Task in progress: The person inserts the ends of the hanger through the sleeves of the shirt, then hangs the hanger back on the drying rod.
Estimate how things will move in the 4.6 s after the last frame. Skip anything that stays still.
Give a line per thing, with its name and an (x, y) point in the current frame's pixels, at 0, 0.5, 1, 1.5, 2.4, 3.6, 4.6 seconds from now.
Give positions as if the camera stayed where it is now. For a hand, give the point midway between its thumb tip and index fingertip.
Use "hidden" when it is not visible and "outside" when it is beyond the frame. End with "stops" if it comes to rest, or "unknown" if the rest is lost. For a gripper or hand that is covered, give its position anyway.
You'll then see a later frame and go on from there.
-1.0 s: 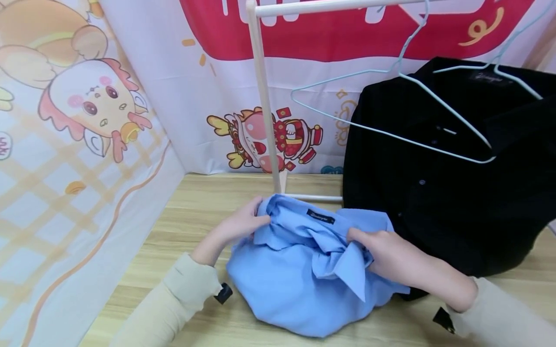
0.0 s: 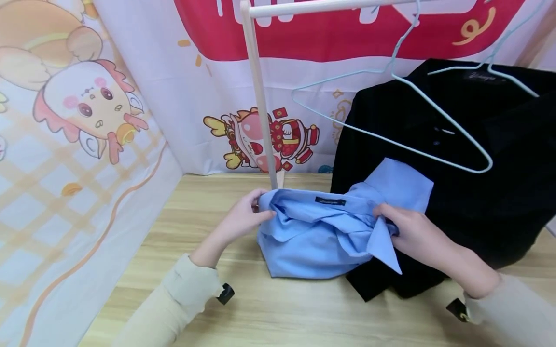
light blue collared shirt: (334, 231) (312, 253) (309, 244) (309, 253) (310, 252) (319, 225) (318, 254)
left hand: (269, 203) (249, 184) (254, 187) (262, 201) (262, 207) (239, 158) (254, 191)
right hand: (376, 226) (354, 254) (371, 229) (374, 224) (353, 225) (408, 171) (388, 205)

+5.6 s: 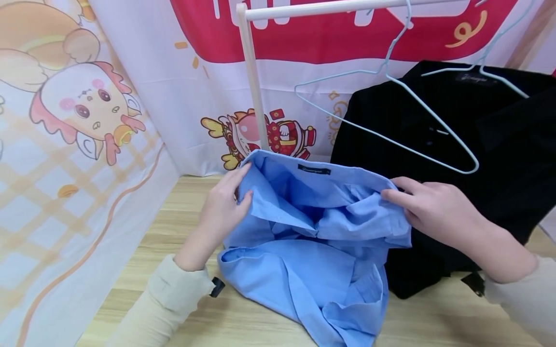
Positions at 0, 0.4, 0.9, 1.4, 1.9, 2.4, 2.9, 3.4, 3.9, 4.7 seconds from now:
light blue collared shirt: (314, 243) (315, 243) (318, 239) (318, 241) (317, 245) (315, 248) (314, 257) (315, 249) (319, 229) (313, 245)
left hand: (246, 176) (247, 176) (229, 174) (239, 177) (248, 183) (235, 176) (247, 197) (246, 197) (232, 160) (236, 174)
right hand: (388, 198) (382, 199) (410, 184) (410, 185) (399, 185) (393, 194) (380, 213) (386, 192) (418, 158) (381, 194)

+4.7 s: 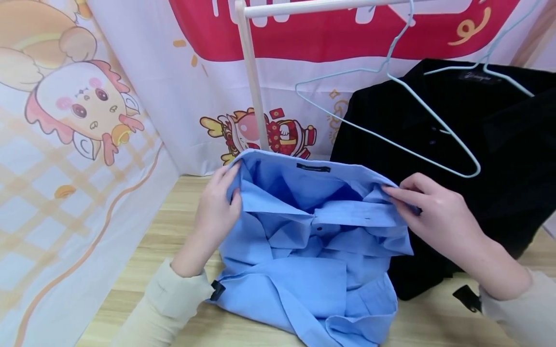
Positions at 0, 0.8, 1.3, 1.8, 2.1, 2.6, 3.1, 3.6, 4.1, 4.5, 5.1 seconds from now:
light blue collared shirt: (313, 247) (313, 255) (311, 253) (311, 255) (312, 254) (315, 251) (315, 254) (314, 254) (314, 255) (315, 255) (316, 259)
left hand: (235, 174) (242, 196) (247, 185) (249, 192) (258, 192) (237, 173) (231, 185) (245, 194) (252, 191) (255, 192) (257, 201)
right hand: (382, 195) (384, 206) (370, 212) (372, 216) (386, 207) (404, 192) (402, 195) (401, 205) (395, 198) (427, 149) (438, 115)

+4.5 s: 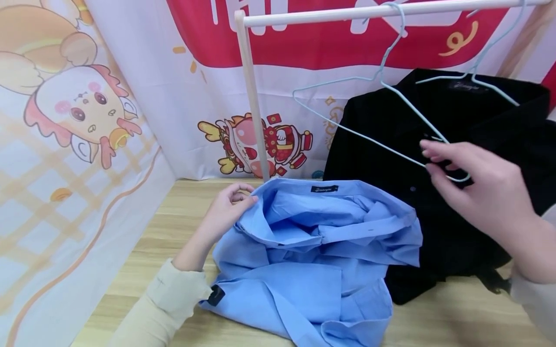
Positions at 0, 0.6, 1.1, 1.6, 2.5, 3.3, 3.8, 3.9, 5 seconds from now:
light blue wire hanger: (382, 112) (382, 112) (381, 114) (387, 110) (408, 124) (404, 185) (367, 216) (363, 216) (307, 210)
left hand: (252, 195) (254, 205) (252, 210) (253, 210) (250, 195) (244, 188) (244, 185) (243, 185) (266, 205)
right hand: (419, 154) (429, 122) (426, 123) (432, 121) (460, 146) (469, 198) (442, 224) (439, 227) (367, 232)

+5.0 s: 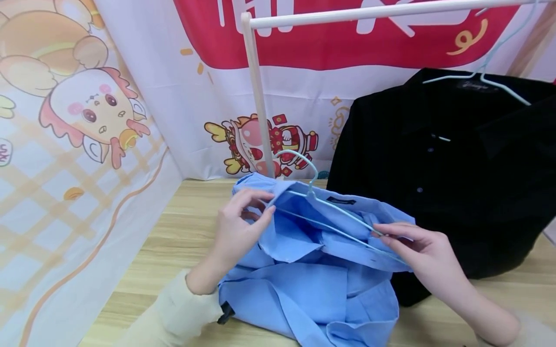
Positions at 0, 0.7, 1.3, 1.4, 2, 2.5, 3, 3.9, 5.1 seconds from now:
light blue collared shirt: (314, 260) (313, 259) (312, 261) (311, 261) (311, 259) (311, 257) (310, 255) (314, 247) (319, 250)
light blue wire hanger: (313, 210) (314, 207) (321, 208) (319, 207) (308, 202) (301, 197) (296, 192) (295, 184) (316, 189)
left hand: (272, 205) (291, 217) (256, 181) (254, 182) (242, 181) (235, 178) (230, 177) (230, 181) (250, 194)
right hand: (373, 232) (372, 230) (383, 226) (381, 225) (377, 217) (387, 213) (383, 229) (418, 189) (366, 212)

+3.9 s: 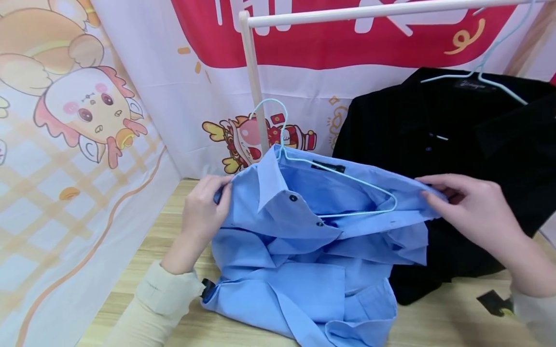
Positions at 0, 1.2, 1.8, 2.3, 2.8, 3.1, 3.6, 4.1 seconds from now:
light blue collared shirt: (313, 247) (317, 249) (319, 241) (315, 243) (315, 244) (315, 247) (319, 248) (324, 242)
light blue wire hanger: (294, 183) (315, 189) (307, 188) (298, 184) (297, 184) (300, 187) (312, 186) (326, 178)
left hand: (228, 181) (248, 193) (249, 196) (238, 189) (234, 186) (236, 188) (228, 188) (231, 187)
right hand: (416, 188) (365, 212) (340, 223) (339, 231) (383, 180) (383, 185) (403, 183) (413, 182)

